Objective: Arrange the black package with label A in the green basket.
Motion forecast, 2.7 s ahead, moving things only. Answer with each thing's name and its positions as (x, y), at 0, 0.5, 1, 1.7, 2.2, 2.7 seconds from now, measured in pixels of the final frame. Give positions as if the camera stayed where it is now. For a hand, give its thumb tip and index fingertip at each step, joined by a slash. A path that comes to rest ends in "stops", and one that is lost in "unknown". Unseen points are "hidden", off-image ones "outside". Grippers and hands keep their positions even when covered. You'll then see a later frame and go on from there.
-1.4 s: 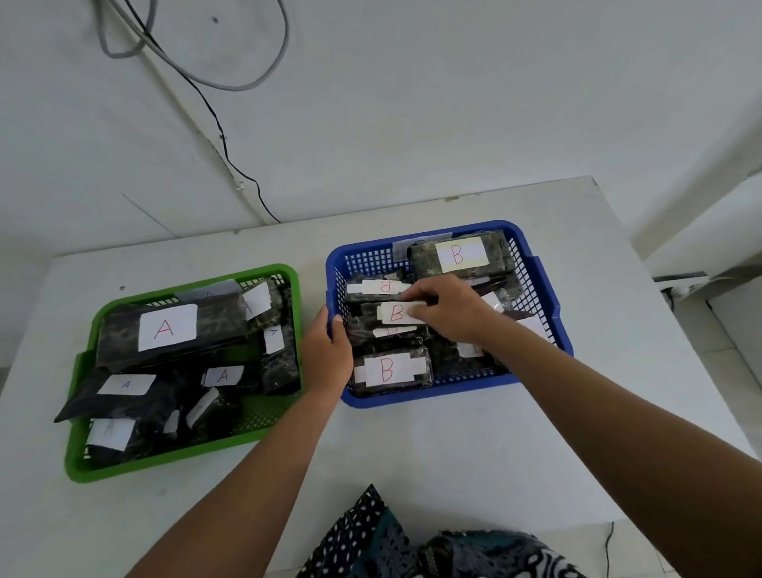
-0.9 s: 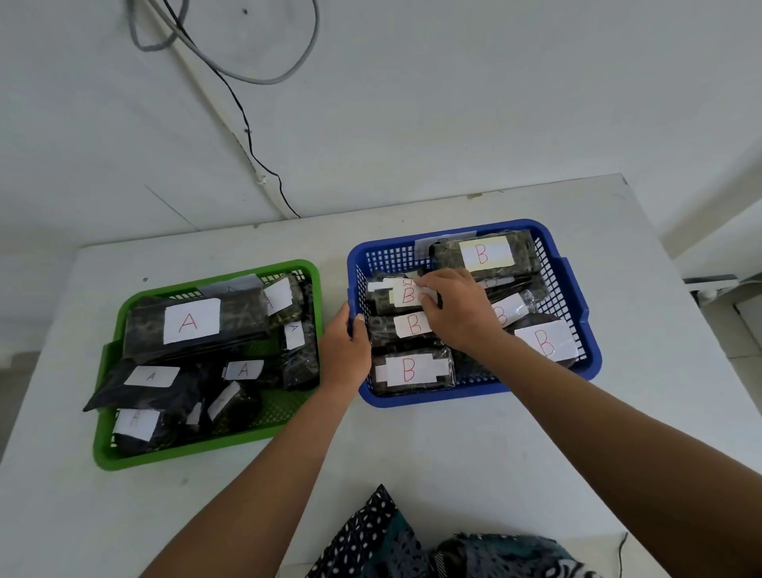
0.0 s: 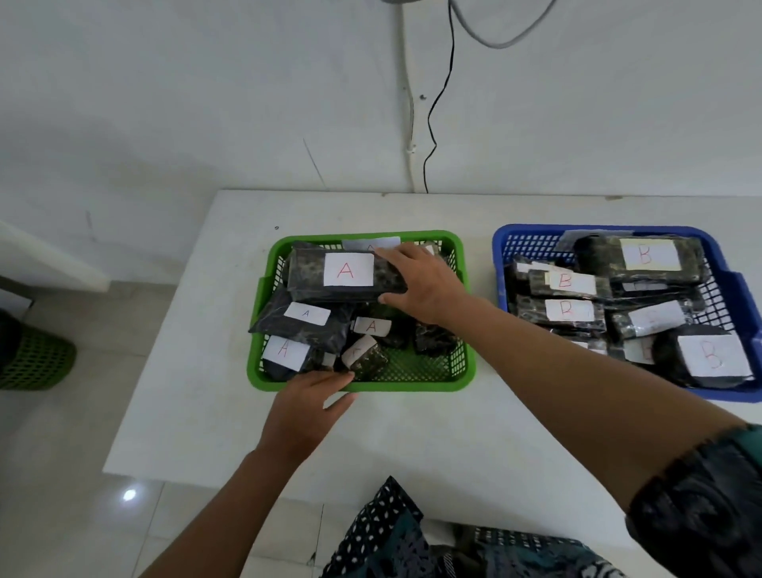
large long black package labeled A: (350, 272) (375, 287) (395, 347) (388, 343) (396, 344) (396, 344)
left hand: (352, 395)/(347, 376) (352, 396)/(348, 376) (350, 395)/(344, 379) (353, 390)/(349, 378) (370, 248)/(369, 234) (374, 233)/(375, 235)
right hand: (380, 302)/(380, 247) (404, 329)/(412, 267) (429, 378)/(423, 319) (413, 375)/(415, 312) (409, 283)/(409, 238) (414, 292)/(419, 248)

